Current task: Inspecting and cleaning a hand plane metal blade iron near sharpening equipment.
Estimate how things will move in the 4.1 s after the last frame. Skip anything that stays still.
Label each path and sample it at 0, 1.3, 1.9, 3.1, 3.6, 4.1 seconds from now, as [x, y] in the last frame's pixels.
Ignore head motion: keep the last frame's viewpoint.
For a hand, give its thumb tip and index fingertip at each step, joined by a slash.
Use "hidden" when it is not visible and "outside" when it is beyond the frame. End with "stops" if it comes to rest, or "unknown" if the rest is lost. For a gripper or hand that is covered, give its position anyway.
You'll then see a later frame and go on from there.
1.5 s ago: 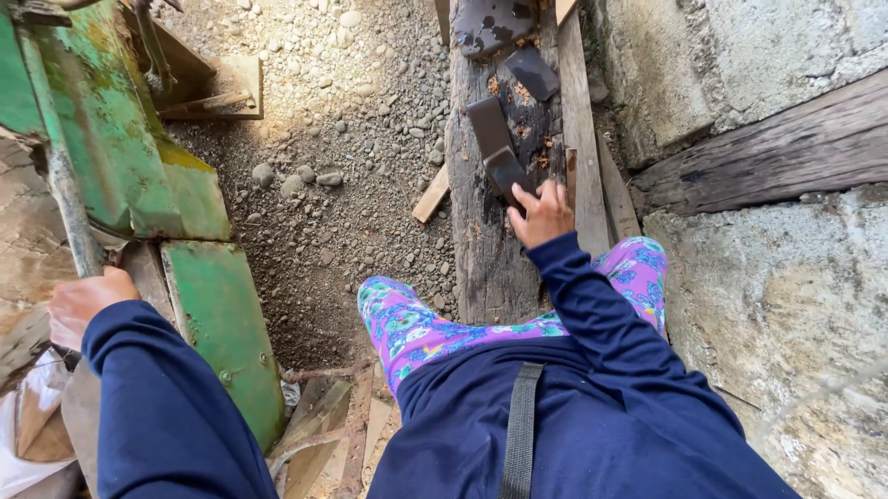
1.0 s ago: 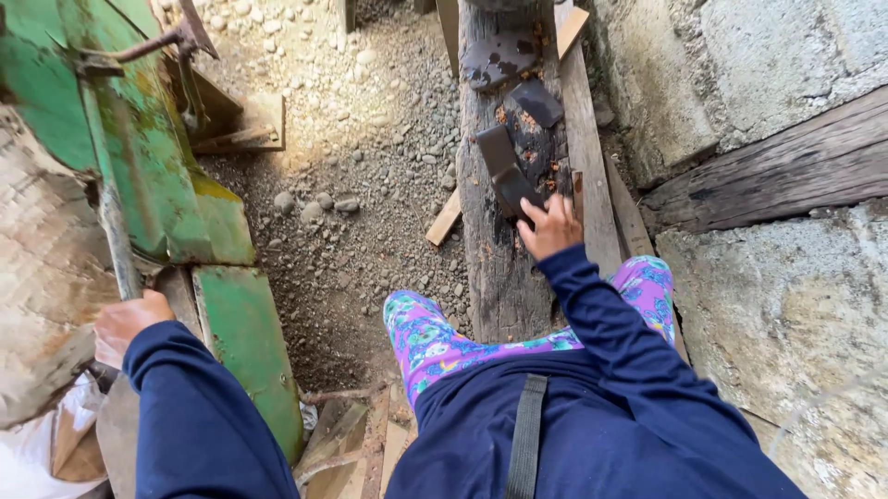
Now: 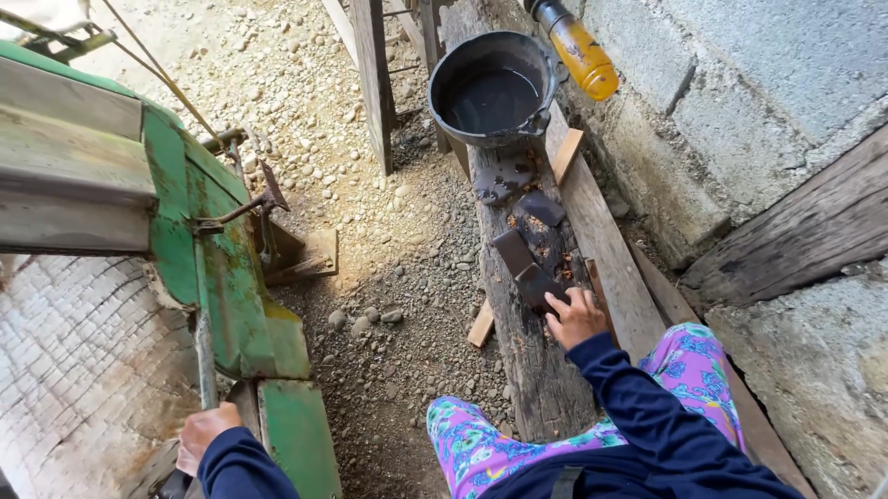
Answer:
left hand: [217, 406]/[211, 429] [214, 414]/[209, 436] [211, 418]/[205, 438] [204, 416]/[197, 437] stops
right hand: [547, 317]/[547, 294] [545, 328]/[542, 305] [543, 329]/[538, 309] [543, 338]/[534, 310] [548, 327]/[541, 300] [542, 320]/[536, 291]

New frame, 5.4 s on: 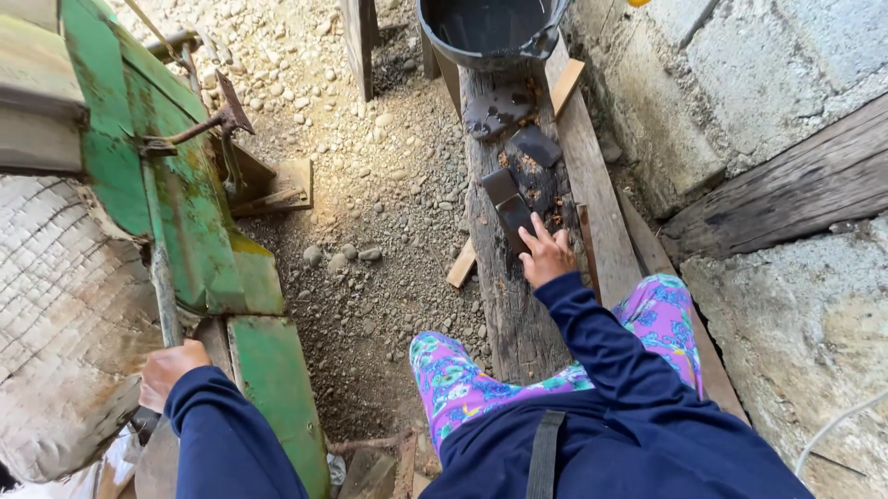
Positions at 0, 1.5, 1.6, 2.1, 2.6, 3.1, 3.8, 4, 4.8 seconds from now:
left hand: [181, 345]/[177, 366] [185, 345]/[182, 365] [185, 345]/[182, 365] [189, 347]/[189, 367] [191, 345]/[190, 365] stops

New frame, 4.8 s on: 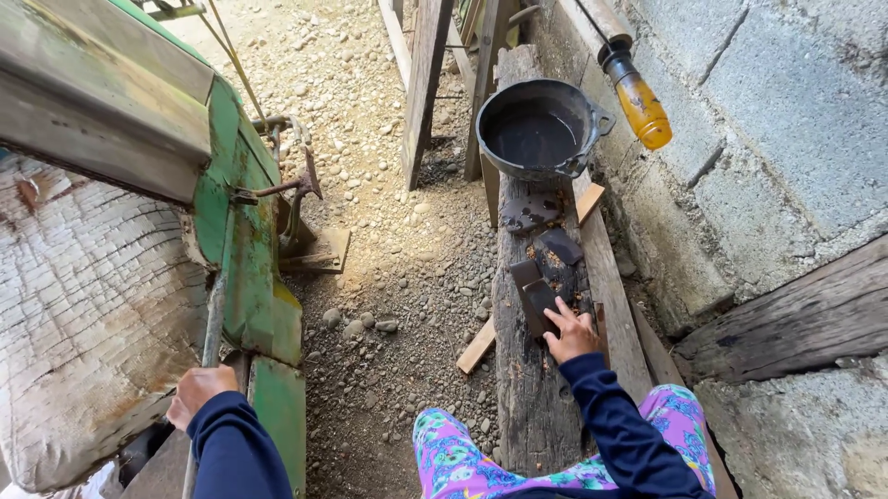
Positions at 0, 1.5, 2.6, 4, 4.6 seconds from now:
flat dark metal plane blade: [545, 306] [542, 319] [555, 316] [554, 317] [547, 329]
right hand: [547, 338]/[546, 312] [546, 351]/[543, 326] [560, 349]/[557, 320] [550, 353]/[554, 322] [551, 362]/[551, 332]

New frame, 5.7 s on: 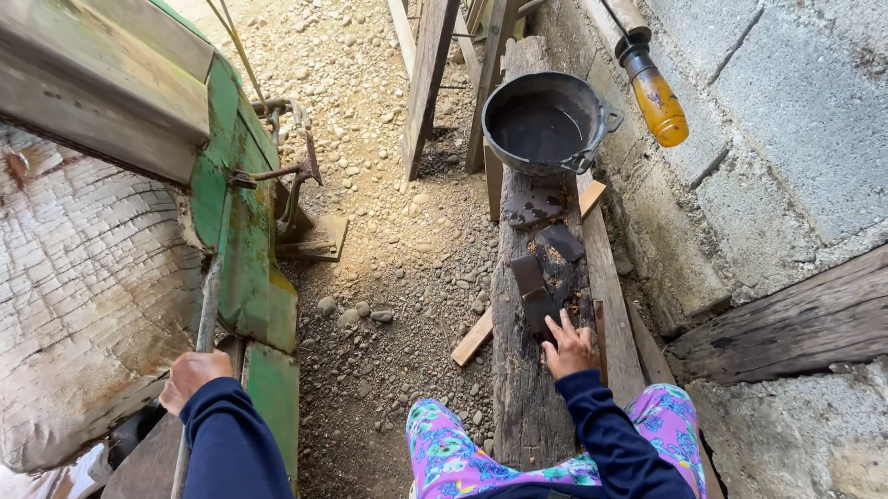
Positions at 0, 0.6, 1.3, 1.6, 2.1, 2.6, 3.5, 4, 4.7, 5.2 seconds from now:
flat dark metal plane blade: [544, 316] [543, 318] [546, 309] [541, 308] [541, 308] [564, 308] [574, 300] [595, 309] [600, 247] [549, 118]
left hand: [213, 351]/[205, 370] [211, 352]/[207, 372] [210, 347]/[205, 369] [209, 348]/[205, 368] [210, 351]/[206, 371] [210, 348]/[204, 369] [199, 338]/[184, 358] [196, 344]/[179, 362] [194, 348]/[180, 367] [195, 349]/[186, 367]
right hand: [545, 345]/[548, 318] [544, 350]/[547, 322] [544, 338]/[547, 311] [535, 336]/[548, 303] [532, 326]/[553, 291] [558, 327]/[575, 300] [571, 324]/[581, 298] [604, 310]/[596, 297] [603, 243]/[602, 221] [560, 129]/[547, 121]

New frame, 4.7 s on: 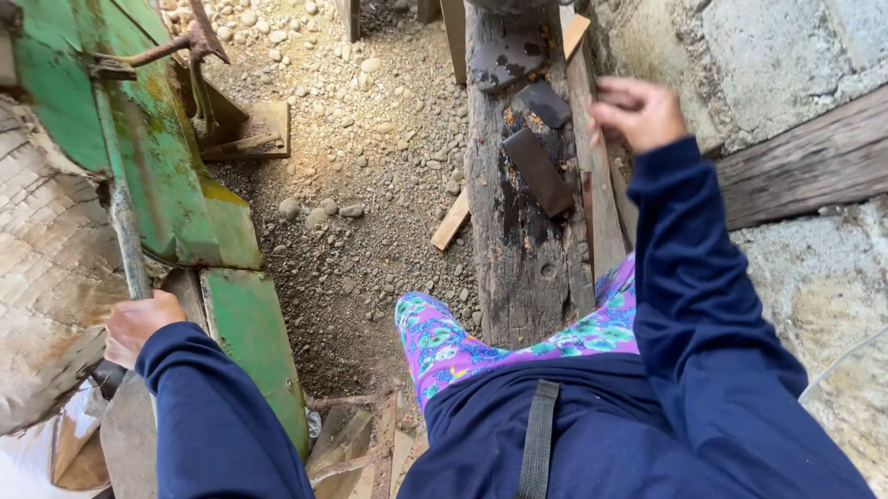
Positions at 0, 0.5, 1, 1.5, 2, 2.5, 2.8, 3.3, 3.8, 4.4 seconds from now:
flat dark metal plane blade: [594, 111] outside outside outside [587, 65] [605, 122] [608, 138] [609, 169] [590, 210] [578, 191]
right hand: [598, 106]/[595, 77] outside outside outside [593, 86]/[575, 60] [594, 126]/[583, 126] [603, 143]/[593, 144] [609, 180]/[595, 176] [592, 226]/[578, 210] [577, 220]/[568, 197]

